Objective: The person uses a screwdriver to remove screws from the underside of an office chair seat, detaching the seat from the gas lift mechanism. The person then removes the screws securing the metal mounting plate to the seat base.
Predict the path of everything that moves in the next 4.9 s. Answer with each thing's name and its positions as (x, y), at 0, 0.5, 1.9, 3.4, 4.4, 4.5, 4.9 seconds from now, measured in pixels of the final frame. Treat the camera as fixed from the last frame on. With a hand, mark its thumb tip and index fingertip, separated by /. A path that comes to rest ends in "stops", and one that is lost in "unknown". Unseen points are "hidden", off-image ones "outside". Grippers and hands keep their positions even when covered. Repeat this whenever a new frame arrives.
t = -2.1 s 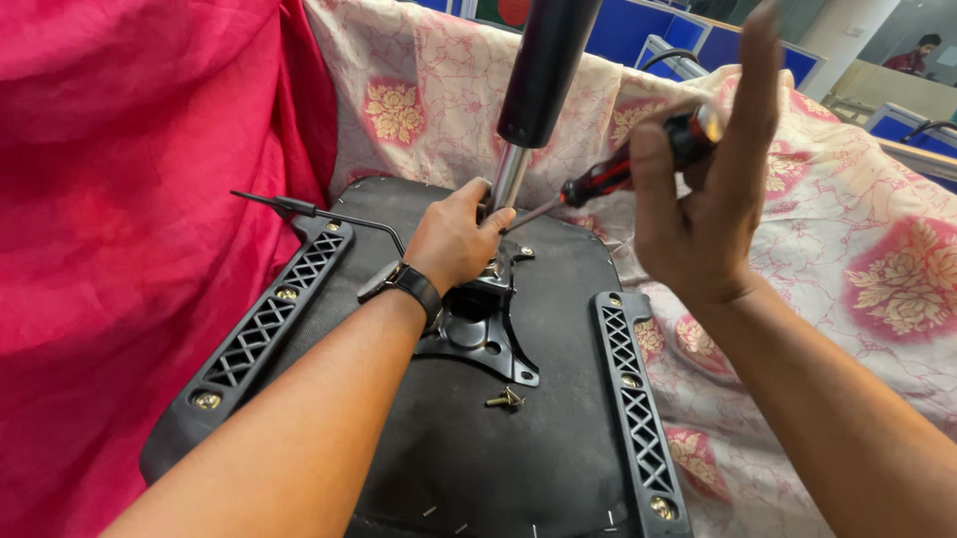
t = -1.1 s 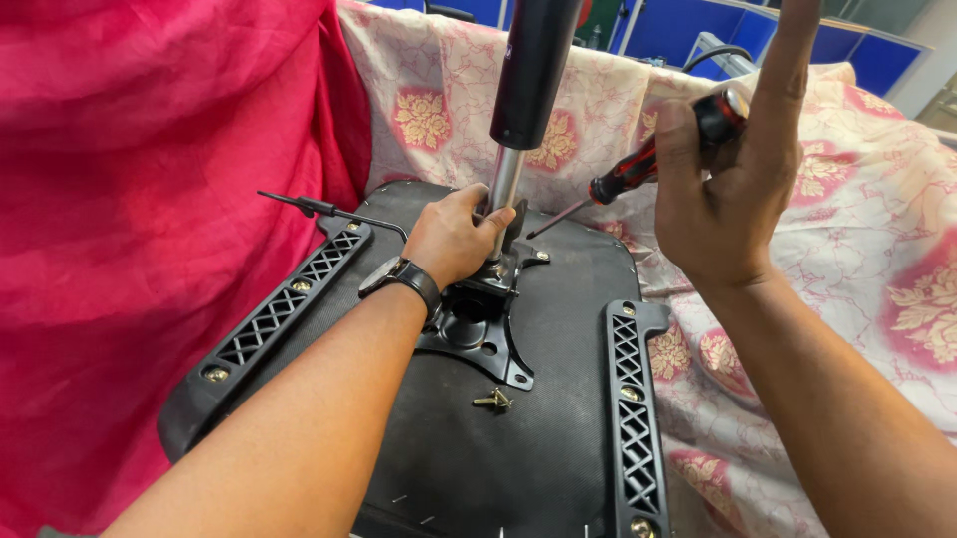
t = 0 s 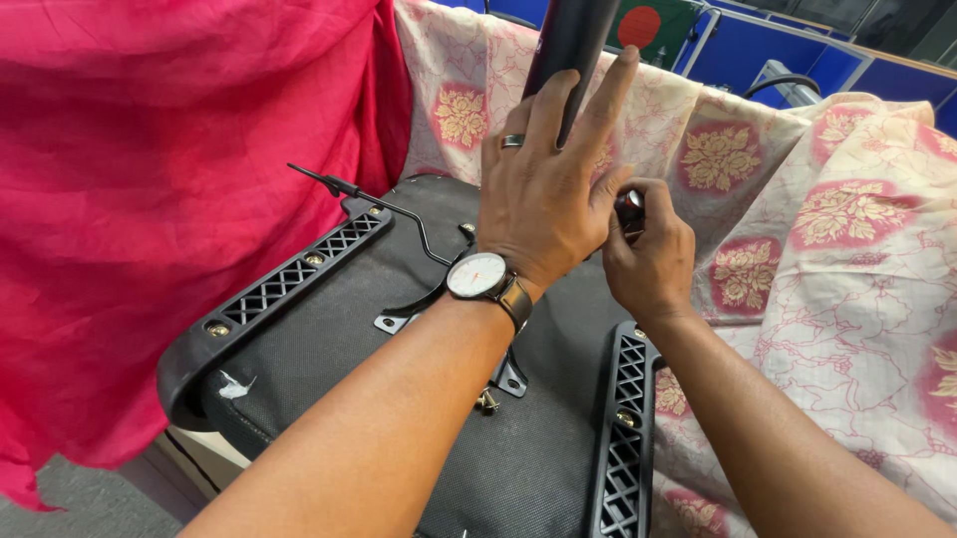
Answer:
red and black screwdriver: (627, 218) (625, 216) (647, 201) (587, 180) (591, 190) stops
left hand: (621, 174)/(612, 71) (545, 163)/(519, 132) (528, 170)/(505, 166) (518, 316)/(459, 235) stops
right hand: (604, 201)/(623, 190) (651, 151)/(682, 116) (690, 121)/(779, 58) (591, 145)/(607, 123) (594, 157)/(614, 134) stops

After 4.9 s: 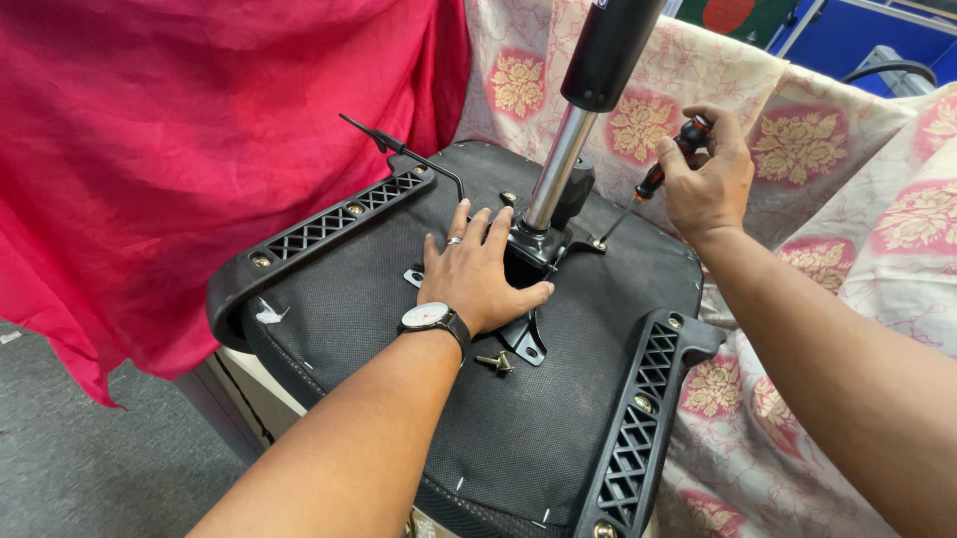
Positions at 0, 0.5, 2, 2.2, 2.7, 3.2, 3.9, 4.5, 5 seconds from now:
right hand: (662, 143)/(688, 116) (664, 128)/(680, 113) (657, 110)/(660, 104) (666, 108)/(670, 106) (699, 111)/(701, 108) (690, 131)/(702, 117) (667, 133)/(672, 126) (680, 150)/(691, 137) (679, 139)/(691, 132)

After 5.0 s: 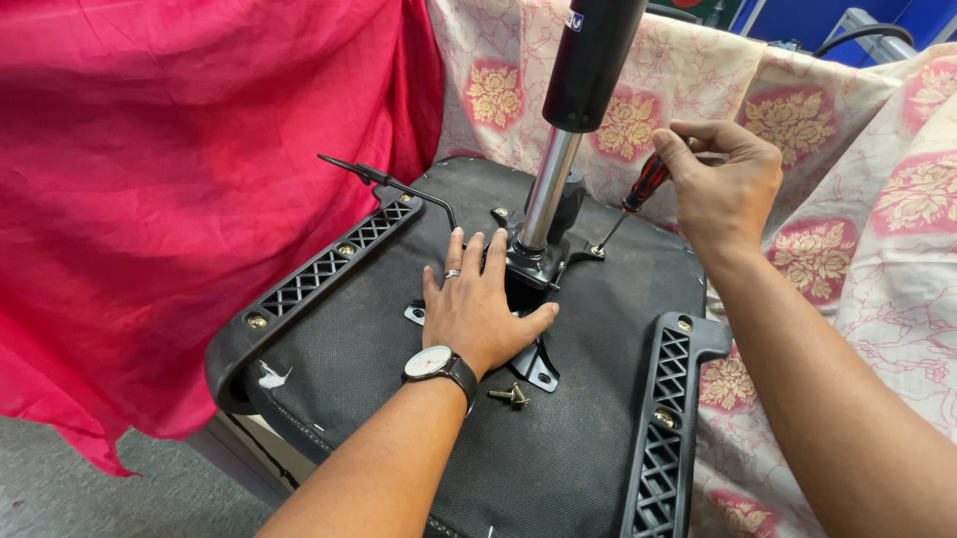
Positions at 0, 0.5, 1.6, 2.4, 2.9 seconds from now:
right hand: (662, 133)/(673, 124) (661, 134)/(666, 118) (651, 136)/(649, 113) (655, 143)/(650, 127) (656, 147)/(652, 129)

